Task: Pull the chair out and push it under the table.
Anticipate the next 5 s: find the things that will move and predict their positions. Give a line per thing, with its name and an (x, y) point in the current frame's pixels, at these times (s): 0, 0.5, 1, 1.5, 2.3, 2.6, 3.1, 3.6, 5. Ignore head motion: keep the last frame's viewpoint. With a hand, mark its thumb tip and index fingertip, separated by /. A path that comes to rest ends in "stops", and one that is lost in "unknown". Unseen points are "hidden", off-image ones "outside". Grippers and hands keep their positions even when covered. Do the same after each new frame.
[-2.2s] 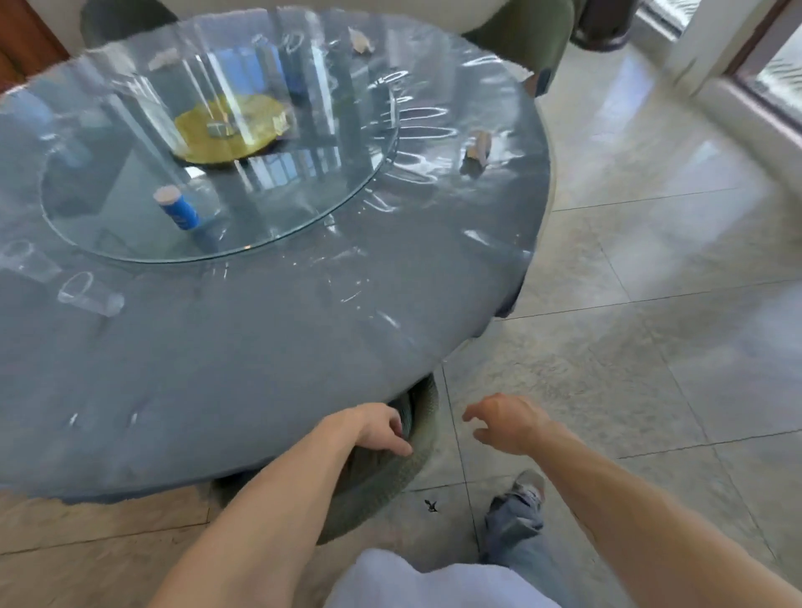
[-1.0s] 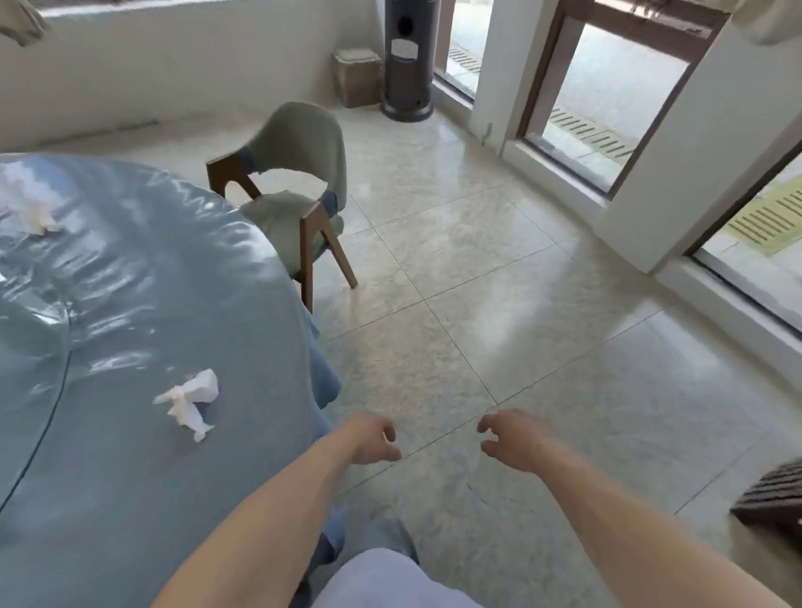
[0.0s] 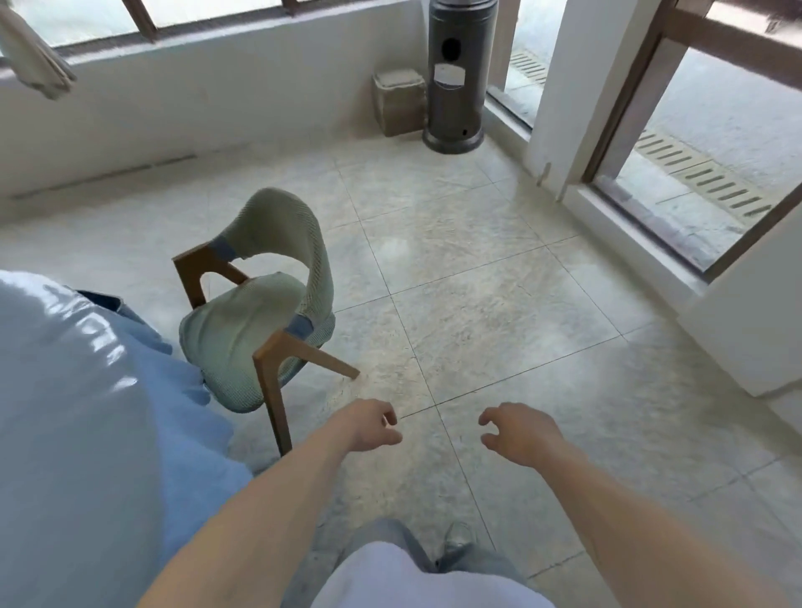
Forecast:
green armchair with wooden legs: (257, 307) (257, 307) (257, 307) (260, 285) (266, 284) (264, 287) (211, 325) (175, 361) hidden
left hand: (401, 435)/(392, 423) (384, 306)/(375, 306) (323, 231)/(314, 237) (321, 206)/(301, 232) (317, 223)/(306, 233) (309, 229)/(299, 236) (239, 269)/(231, 275) (170, 331)/(154, 334) (55, 206)/(55, 219)
right hand: (480, 428)/(479, 415) (452, 286)/(451, 283) (364, 194)/(356, 192) (307, 177)/(278, 183) (280, 187)/(275, 201) (269, 198)/(267, 207) (197, 234)/(197, 245) (125, 282)/(125, 292) (69, 170)/(70, 176)

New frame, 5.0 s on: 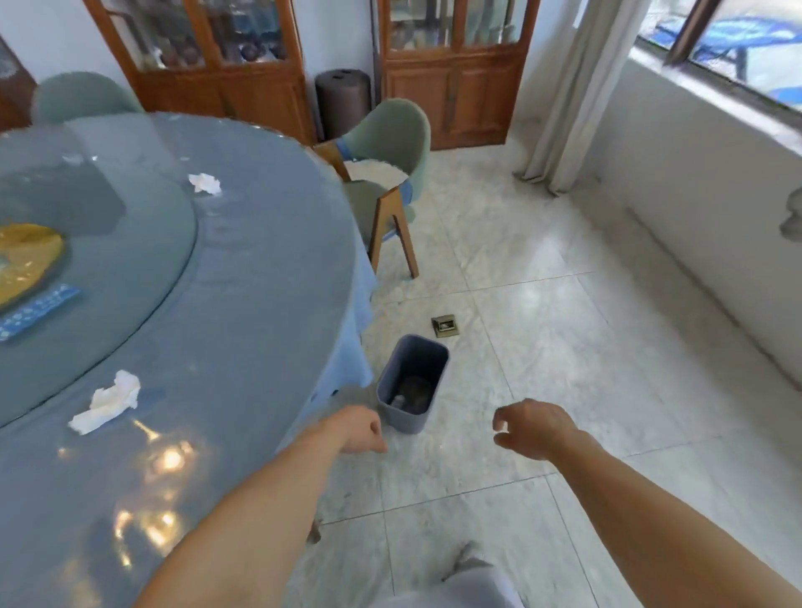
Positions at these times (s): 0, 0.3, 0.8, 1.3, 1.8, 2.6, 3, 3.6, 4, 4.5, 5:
green armchair with wooden legs: (380, 176) (380, 176) (380, 176) (380, 176) (380, 176) (380, 176) (380, 152) (380, 151) (379, 147) (362, 146) (324, 162)
left hand: (391, 446)/(379, 442) (476, 373)/(464, 375) (490, 280)/(480, 280) (483, 210)/(474, 211) (497, 161)/(483, 167) (444, 109)/(433, 113) (426, 109)/(413, 120) (426, 111)/(416, 131) (426, 124)/(418, 127) (406, 130)/(399, 132) (347, 155)/(340, 157)
right hand: (493, 435)/(493, 426) (576, 373)/(574, 370) (565, 273)/(564, 274) (533, 201)/(530, 201) (529, 153)/(524, 155) (468, 98)/(461, 102) (425, 92)/(409, 92) (404, 105)/(396, 116) (400, 106)/(397, 111) (375, 111)/(377, 116) (322, 136)/(322, 141)

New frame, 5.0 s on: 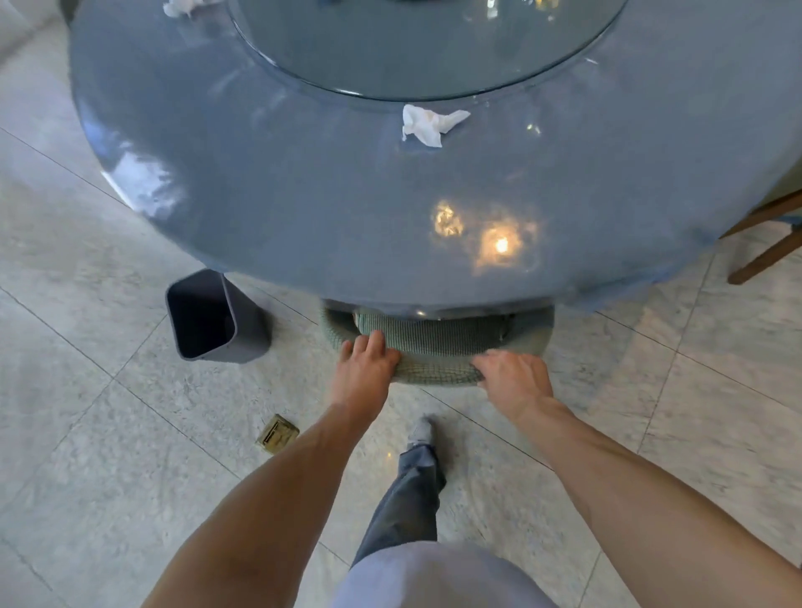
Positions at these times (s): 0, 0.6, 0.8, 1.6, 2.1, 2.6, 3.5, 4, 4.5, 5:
green armchair with wooden legs: (436, 345) (443, 328) (454, 328) hidden hidden hidden hidden hidden hidden hidden
pale green armchair with olive seat: (774, 219) (774, 219) (774, 219) (774, 219) (774, 219) (774, 219) outside outside outside outside
left hand: (385, 374)/(393, 359) (391, 334)/(395, 305) (419, 334)/(411, 317) outside outside outside outside outside outside outside
right hand: (485, 372)/(474, 364) (498, 327)/(478, 318) (527, 317)/(513, 306) outside outside outside outside outside outside outside

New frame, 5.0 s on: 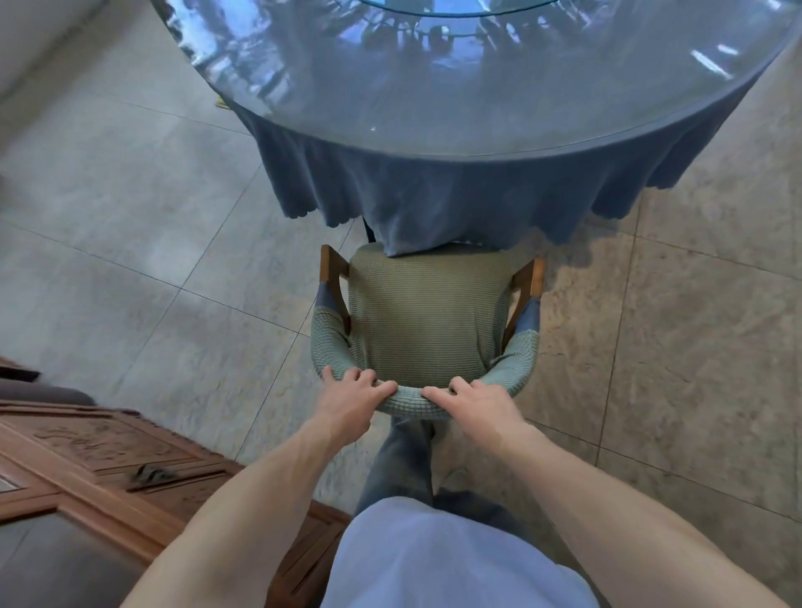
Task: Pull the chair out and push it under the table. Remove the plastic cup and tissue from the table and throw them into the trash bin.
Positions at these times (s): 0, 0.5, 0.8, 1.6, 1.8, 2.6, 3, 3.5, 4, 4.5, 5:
pale green armchair with olive seat: (429, 326) (439, 291) (461, 251) (491, 205) (494, 200) (521, 182) stops
left hand: (364, 405)/(392, 380) (374, 340)/(400, 327) (410, 284)/(433, 270) (442, 187)/(456, 170) (445, 179)/(458, 163) (509, 170)/(504, 168) (620, 135)/(607, 133) (667, 97)/(651, 95) outside outside outside
right hand: (459, 408)/(425, 381) (458, 349)/(436, 329) (488, 288)/(462, 273) (531, 186)/(508, 179) (539, 178)/(516, 175) (585, 174)/(573, 165) (741, 153)/(723, 150) (798, 92)/(779, 96) outside outside outside

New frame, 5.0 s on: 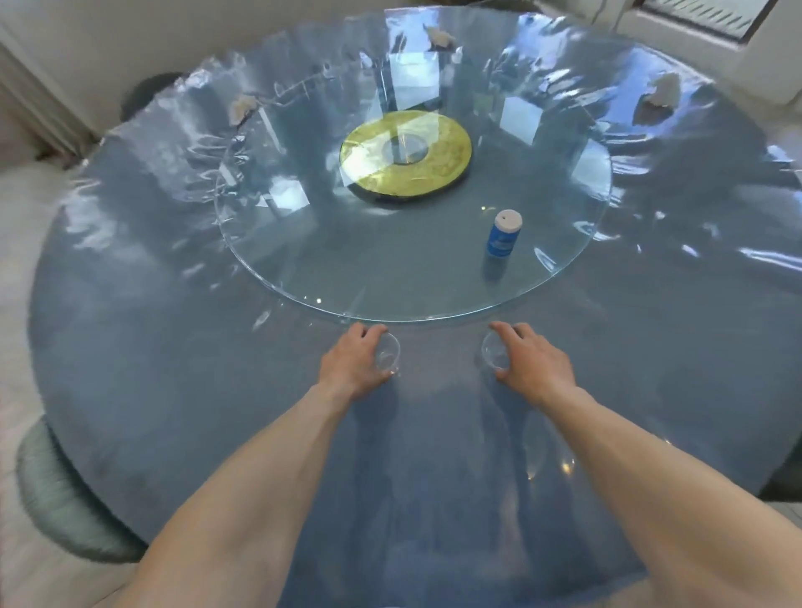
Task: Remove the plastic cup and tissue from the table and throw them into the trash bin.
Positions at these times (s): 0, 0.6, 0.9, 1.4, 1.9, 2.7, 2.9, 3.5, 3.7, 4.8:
clear plastic cup: (385, 351) (171, 468) outside outside outside outside outside outside outside (63, 70)
clear plastic cup: (496, 351) (293, 409) (80, 533) outside outside outside outside outside (11, 161) (93, 99)
left hand: (394, 366)/(385, 330) (170, 499)/(141, 454) outside outside outside outside outside outside outside (32, 57)/(56, 56)
right hand: (500, 369)/(495, 326) (275, 455)/(262, 401) outside outside outside outside outside outside outside (50, 81)/(72, 68)

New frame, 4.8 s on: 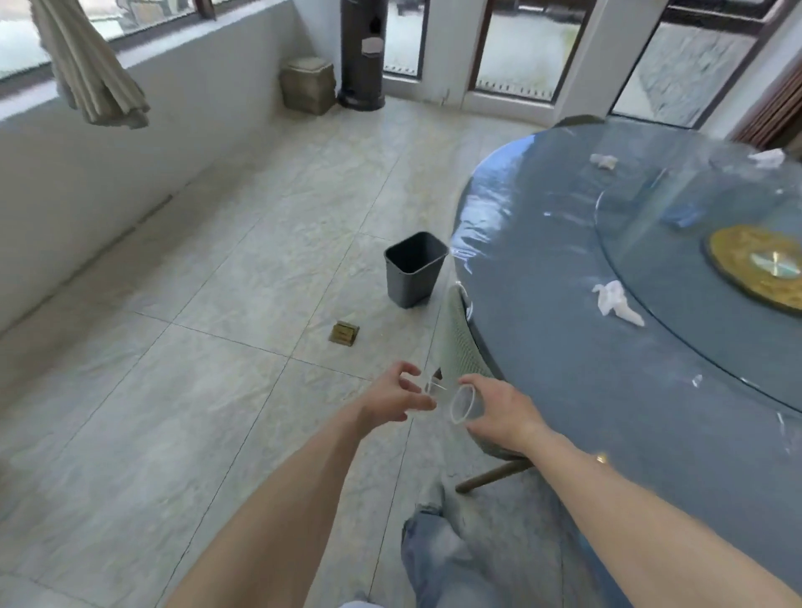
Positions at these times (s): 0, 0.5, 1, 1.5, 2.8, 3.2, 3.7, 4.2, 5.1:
clear plastic cup: (426, 391) (512, 301) (566, 276) (620, 343) (451, 197) (374, 149) (373, 123) (416, 87) (514, 87)
clear plastic cup: (466, 404) (524, 311) (569, 280) (621, 346) (453, 198) (377, 149) (374, 123) (417, 87) (514, 88)
crumpled white tissue: (615, 302) (615, 302) (615, 302) (622, 308) (371, 197) (299, 162) (312, 120) (368, 82) (496, 86)
left hand: (435, 403)/(421, 376) (531, 307)/(517, 295) (577, 279)/(560, 280) (602, 302)/(629, 296) (366, 187)/(370, 189) (290, 152)/(294, 154) (306, 108)/(310, 108) (363, 71)/(366, 72) (493, 73)/(505, 79)
right hand: (466, 422)/(458, 378) (525, 320)/(527, 294) (561, 287)/(568, 265) (600, 340)/(633, 343) (442, 202)/(456, 188) (370, 152)/(378, 140) (366, 121)/(374, 110) (408, 87)/(417, 80) (508, 87)/(526, 85)

